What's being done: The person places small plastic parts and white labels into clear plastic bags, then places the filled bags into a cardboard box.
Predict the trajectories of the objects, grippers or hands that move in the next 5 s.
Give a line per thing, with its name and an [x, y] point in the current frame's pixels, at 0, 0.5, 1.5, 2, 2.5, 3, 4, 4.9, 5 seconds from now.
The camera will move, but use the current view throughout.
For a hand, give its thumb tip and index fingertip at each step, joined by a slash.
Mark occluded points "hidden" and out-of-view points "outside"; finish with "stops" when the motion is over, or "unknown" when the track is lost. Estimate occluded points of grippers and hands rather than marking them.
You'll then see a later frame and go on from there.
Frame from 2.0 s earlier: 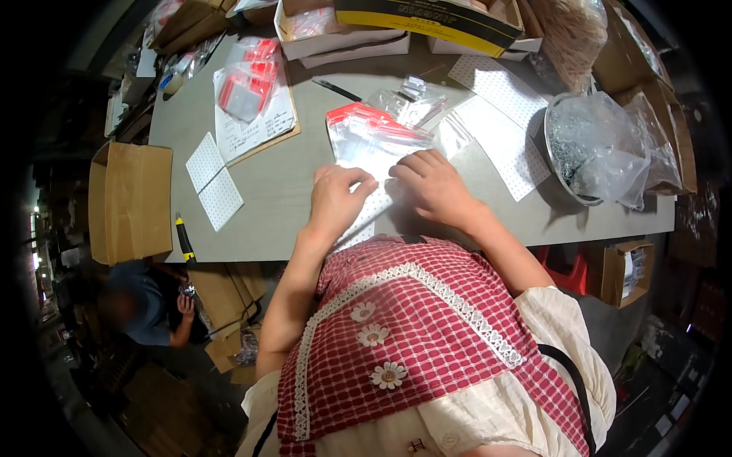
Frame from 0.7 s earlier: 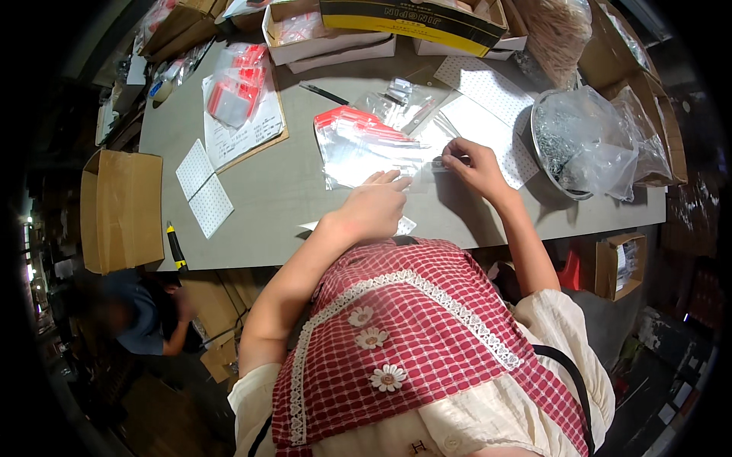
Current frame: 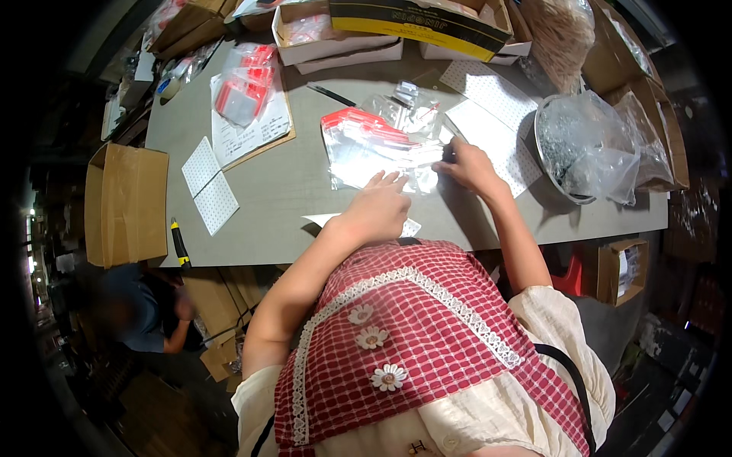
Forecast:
white label sheet: [361, 226] [364, 223] [278, 198] [272, 193] stops
clear zip bag: [414, 163] [465, 173] [434, 171] [438, 168] [445, 168] [434, 182] [349, 158] [301, 142] [301, 143]
clear zip bag: [448, 138] [448, 138] [448, 138] [448, 138] [448, 138] [448, 138] [435, 123] [460, 117] [456, 116]
left hand: [401, 211]/[398, 209] [405, 219]/[400, 217] [275, 172]/[275, 156] [391, 189]/[402, 168] [410, 169]/[419, 137] [419, 200]/[425, 193] [333, 148]/[332, 135] [297, 119]/[295, 112] [299, 119]/[297, 112]
right hand: [436, 166]/[452, 155] [411, 170]/[410, 161] [430, 167]/[440, 155] [456, 208]/[458, 186] [468, 189]/[469, 176] [451, 198]/[451, 189] [448, 151]/[425, 116] [460, 98]/[459, 101] [452, 106]/[452, 95]

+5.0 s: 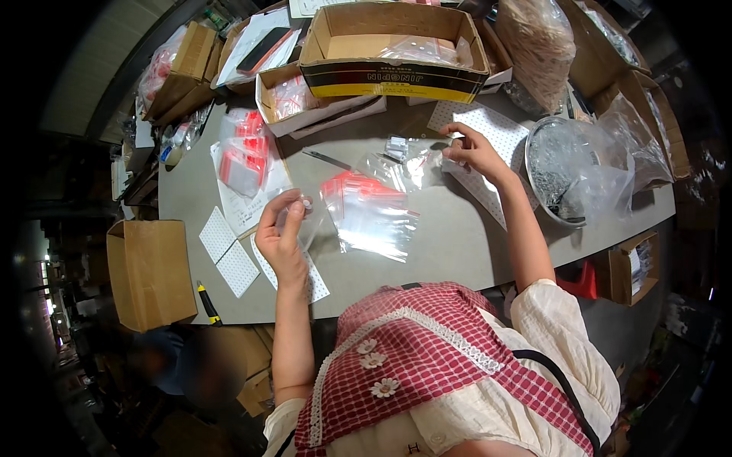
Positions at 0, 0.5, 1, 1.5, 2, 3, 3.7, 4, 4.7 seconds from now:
white label sheet: [287, 266] [287, 266] [287, 266] [287, 266] [287, 266] [287, 266] [287, 266] [287, 266] [298, 277]
clear zip bag: [305, 226] [313, 225] [309, 223] [298, 91] [374, 42] [376, 42] hidden hidden hidden
clear zip bag: [448, 160] [447, 160] [444, 182] [499, 46] [441, 47] [441, 47] hidden hidden hidden
clear zip bag: [389, 169] [389, 169] [389, 169] [389, 169] [389, 169] [396, 171] [382, 259] [394, 234] hidden
left hand: [299, 202]/[297, 193] [301, 207]/[299, 194] [291, 202]/[289, 189] [271, 77]/[270, 63] [348, 41]/[357, 36] [379, 171]/[383, 165] [353, 268]/[363, 259] [304, 269]/[298, 258] [294, 284]/[273, 259]
right hand: [443, 151]/[442, 138] [450, 146]/[454, 148] [433, 176]/[441, 174] [503, 28]/[499, 31] [462, 103]/[466, 99] [432, 150]/[426, 136] [406, 244]/[406, 232] [417, 217]/[417, 207] [283, 223]/[292, 207]

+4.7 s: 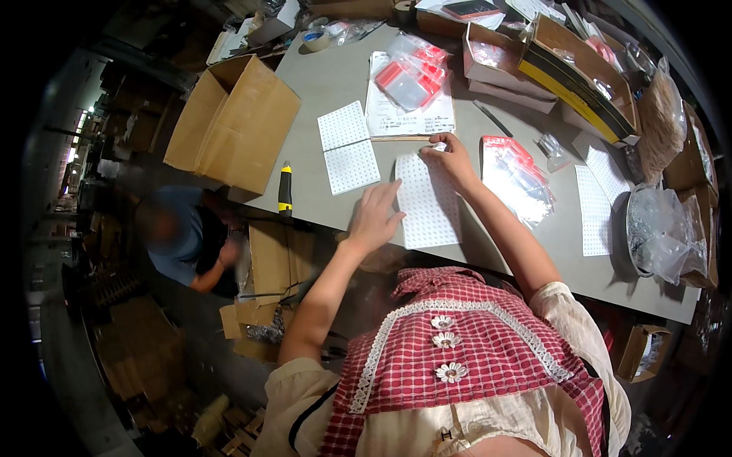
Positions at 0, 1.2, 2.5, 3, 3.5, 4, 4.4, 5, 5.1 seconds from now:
white label sheet: [428, 200] [391, 216] [357, 199] [353, 193] [334, 155] stops
white label sheet: [595, 210] [595, 210] [595, 210] [595, 210] [595, 210] [592, 253] [587, 256] [546, 263] [543, 257]
left hand: [398, 211]/[394, 176] [373, 185]/[369, 179] [365, 218]/[351, 208] [377, 242]/[352, 205] [345, 195]/[330, 149] [529, 269]/[531, 253] [559, 255]/[562, 253] [540, 238]/[543, 225] [536, 232]/[533, 226]
right hand: [421, 149]/[431, 142] [378, 177]/[382, 149] [349, 156]/[349, 150] [350, 149]/[349, 136] [550, 195]/[563, 178] [562, 290]/[579, 265] [564, 308]/[574, 273] [548, 264]/[547, 245] [552, 251]/[557, 232]

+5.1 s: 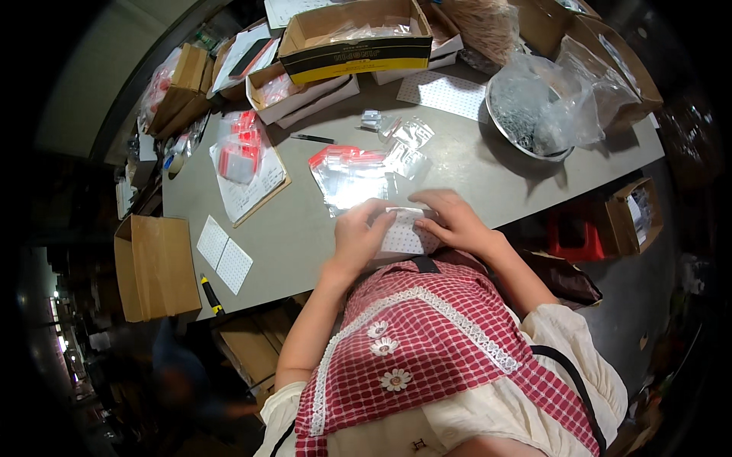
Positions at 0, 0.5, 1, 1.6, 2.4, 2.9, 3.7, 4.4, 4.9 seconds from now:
white label sheet: [404, 232] [407, 226] [415, 218] [415, 215] [411, 215] [409, 216] [421, 213] [420, 215] [426, 215]
clear zip bag: [404, 162] [404, 162] [401, 153] [386, 151] [386, 151] [386, 151] [379, 163] [387, 166] [387, 156]
left hand: [391, 212]/[388, 208] [401, 204]/[399, 210] [387, 201]/[391, 204] [399, 207]/[396, 201] [402, 203]/[401, 202] [399, 206]/[397, 206] [413, 200]/[408, 193] [409, 206]/[404, 202] [418, 207]/[413, 201]
right hand: [419, 218]/[413, 198] [413, 208]/[412, 195] [419, 153]/[420, 151] [427, 162]/[431, 154] [434, 206]/[435, 196] [437, 207]/[428, 197] [412, 163]/[411, 163] [420, 173]/[419, 166] [404, 166]/[403, 160]

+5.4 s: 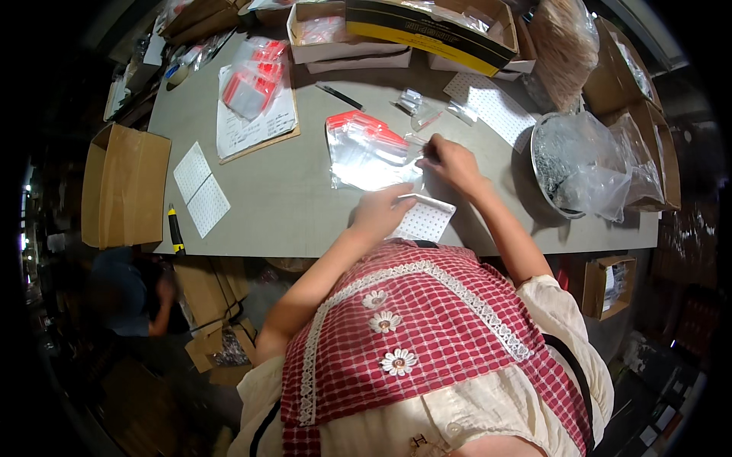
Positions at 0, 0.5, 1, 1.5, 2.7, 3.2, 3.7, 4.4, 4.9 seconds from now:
white label sheet: [421, 218] [400, 221] [392, 221] [377, 221] [396, 226] [398, 225] [400, 222] [406, 215] [403, 233]
clear zip bag: [445, 168] [445, 168] [445, 168] [445, 168] [441, 118] [480, 109] [486, 24] [474, 18] [474, 18]
left hand: [411, 202]/[409, 193] [389, 197]/[385, 190] [378, 195]/[378, 192] [365, 197]/[360, 190] [392, 203]/[396, 194] [393, 200]/[392, 193] [390, 199]/[398, 180] [388, 198]/[387, 190] [376, 210]/[371, 212]
right hand: [421, 163]/[432, 151] [436, 203]/[435, 192] [426, 198]/[426, 190] [401, 164]/[401, 151] [457, 141]/[455, 132] [482, 118]/[485, 109] [506, 34]/[506, 17] [427, 207]/[429, 186] [428, 215]/[431, 206]

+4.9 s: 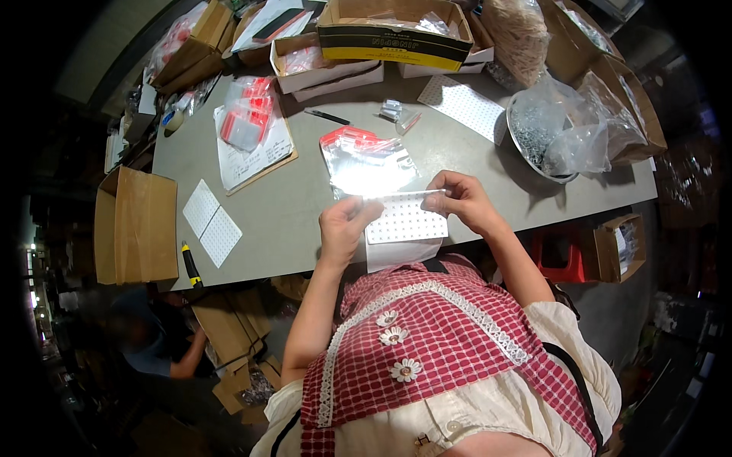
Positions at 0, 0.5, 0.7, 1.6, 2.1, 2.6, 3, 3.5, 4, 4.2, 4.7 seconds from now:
white label sheet: [406, 226] [399, 229] [392, 232] [338, 226] [341, 225] [332, 219] [331, 218] [327, 216] [320, 199] [321, 194] [370, 192]
clear zip bag: [387, 166] [387, 166] [387, 166] [374, 170] [414, 170] [431, 162] [431, 162] [424, 150] [425, 163] [433, 145] [404, 20]
clear zip bag: hidden hidden hidden hidden hidden [382, 170] [376, 172] [396, 163] stops
left hand: [377, 210]/[373, 213] [375, 202]/[377, 198] [370, 202]/[368, 199] [316, 199]/[317, 205] [315, 201]/[314, 209] [306, 202]/[308, 200] [305, 200]/[307, 198] [297, 199]/[301, 196] [288, 189]/[292, 184] [288, 184]/[292, 181] [342, 170]/[341, 174]
right hand: [425, 203]/[427, 196] [418, 202]/[419, 204] [416, 198]/[415, 185] [400, 162]/[401, 156] [433, 162]/[444, 157] [411, 160]/[415, 154] [394, 170]/[392, 160] [430, 168]/[437, 131] [427, 176]/[429, 158] [443, 152]/[442, 144] [415, 17]/[425, 9]

